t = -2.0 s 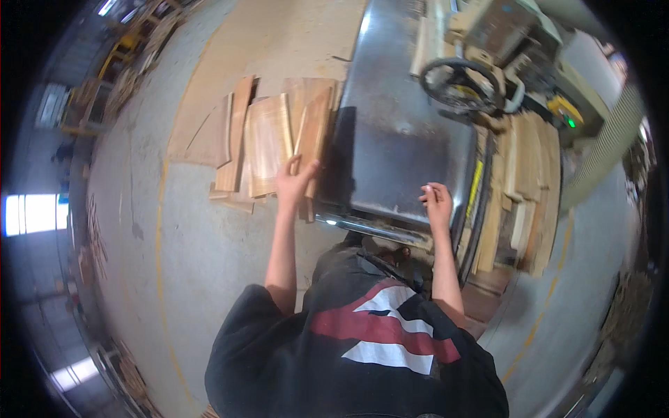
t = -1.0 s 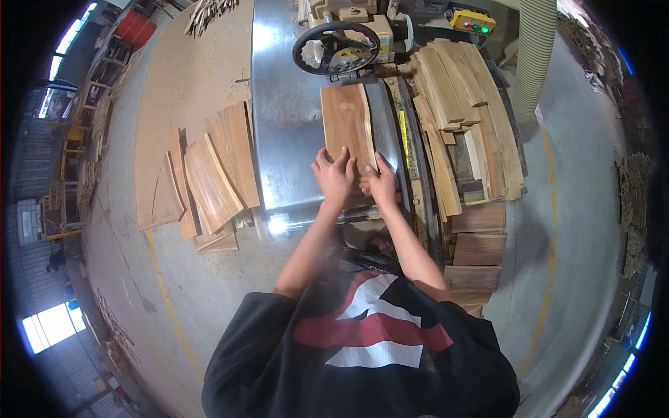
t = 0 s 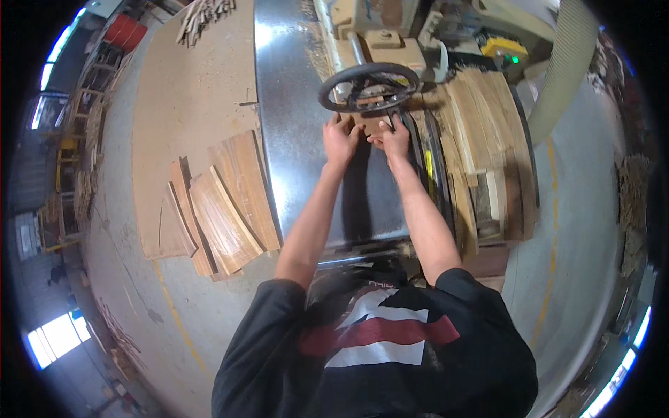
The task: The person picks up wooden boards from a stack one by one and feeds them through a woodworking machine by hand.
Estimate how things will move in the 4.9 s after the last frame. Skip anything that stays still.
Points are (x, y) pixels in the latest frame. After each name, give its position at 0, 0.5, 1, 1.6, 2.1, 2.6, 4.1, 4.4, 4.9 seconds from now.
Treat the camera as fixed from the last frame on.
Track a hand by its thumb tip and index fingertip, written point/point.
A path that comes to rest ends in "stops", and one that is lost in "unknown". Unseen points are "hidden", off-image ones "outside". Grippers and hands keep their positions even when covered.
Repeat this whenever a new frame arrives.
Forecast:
wide pale-edged wooden board: (224, 220) (224, 220) (249, 192) (331, 202) (384, 201) (380, 197) (346, 88) (319, 68) hidden
large wide brown board: (248, 186) (248, 186) (248, 186) (248, 186) (248, 186) (248, 186) (248, 186) (236, 204) (278, 211)
left hand: (361, 125)/(349, 117) (266, 211)/(240, 211) (271, 211)/(241, 220) (342, 242)/(305, 230) (369, 267)/(355, 224) (375, 251)/(355, 218) (349, 177)/(316, 160) (258, 234)/(252, 247) (310, 249)/(300, 249)
right hand: (382, 123)/(389, 114) (390, 173)/(388, 171) (390, 196)/(387, 194) (377, 231)/(377, 220) (412, 228)/(405, 217) (394, 243)/(406, 223) (381, 122)/(400, 107) (385, 174)/(384, 159) (350, 227)/(334, 214)

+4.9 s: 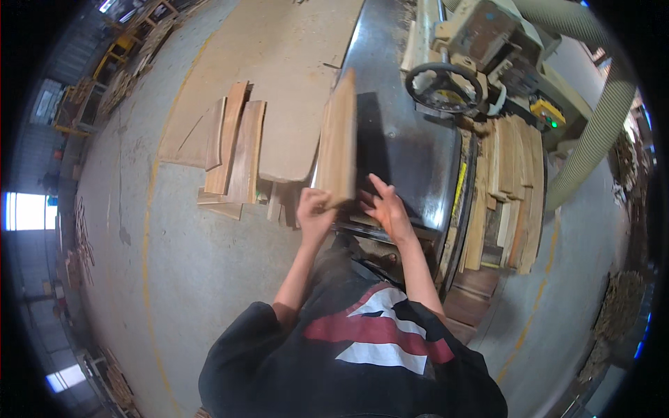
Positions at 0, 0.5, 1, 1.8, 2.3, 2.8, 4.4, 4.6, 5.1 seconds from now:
large wide brown board: (338, 141) (388, 189) (402, 168) (408, 138) (411, 102) (410, 76) hidden hidden hidden
short narrow wooden board: (212, 134) (212, 134) (212, 134) (212, 134) (212, 134) (215, 133) (429, 139) (432, 124) hidden
left hand: (334, 203)/(326, 196) (369, 257)/(379, 210) (383, 227)/(396, 181) (395, 190)/(405, 144) (403, 145)/(393, 110) (237, 154)/(218, 154) (415, 167)/(414, 156) (421, 145)/(417, 133) (359, 158)/(349, 144)
right hand: (386, 189)/(370, 179) (393, 247)/(397, 237) (407, 221)/(420, 209) (418, 182)/(429, 174) (432, 143)/(444, 141) (435, 129)/(439, 125) (424, 167)/(429, 159) (430, 143)/(436, 138) (425, 134)/(426, 135)

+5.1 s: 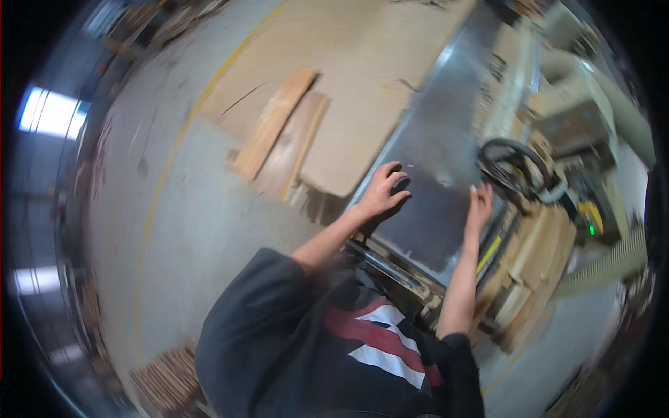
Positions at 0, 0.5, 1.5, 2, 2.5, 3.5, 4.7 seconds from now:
medium brown board with pale edge: (294, 145) (290, 140) (430, 217) (438, 236) (449, 221) (475, 177) hidden
long narrow reddish and pale board: (275, 121) (275, 121) (275, 121) (275, 121) (275, 121) (275, 121) (381, 182)
left hand: (404, 192)/(400, 174) (295, 180)/(292, 160) (390, 227)/(415, 185) (427, 241)/(407, 220) (443, 212)/(426, 192) (445, 160)/(447, 153) (364, 215)/(357, 191)
right hand: (474, 189)/(474, 190) (461, 228)/(457, 224) (411, 277)/(419, 265) (414, 280)/(431, 267) (428, 265)/(445, 256) (468, 208)/(480, 206) (438, 259)/(440, 249)

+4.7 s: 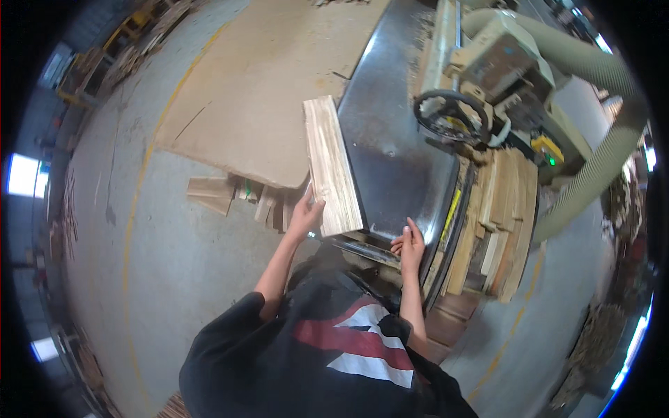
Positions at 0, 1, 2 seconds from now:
long narrow reddish and pale board: (330, 166) (408, 197) (423, 163)
left hand: (323, 203)/(311, 183) (382, 222)/(376, 210) (403, 170)/(400, 164)
right hand: (405, 228)/(406, 220) (391, 255)/(401, 244) (415, 204)/(421, 196)

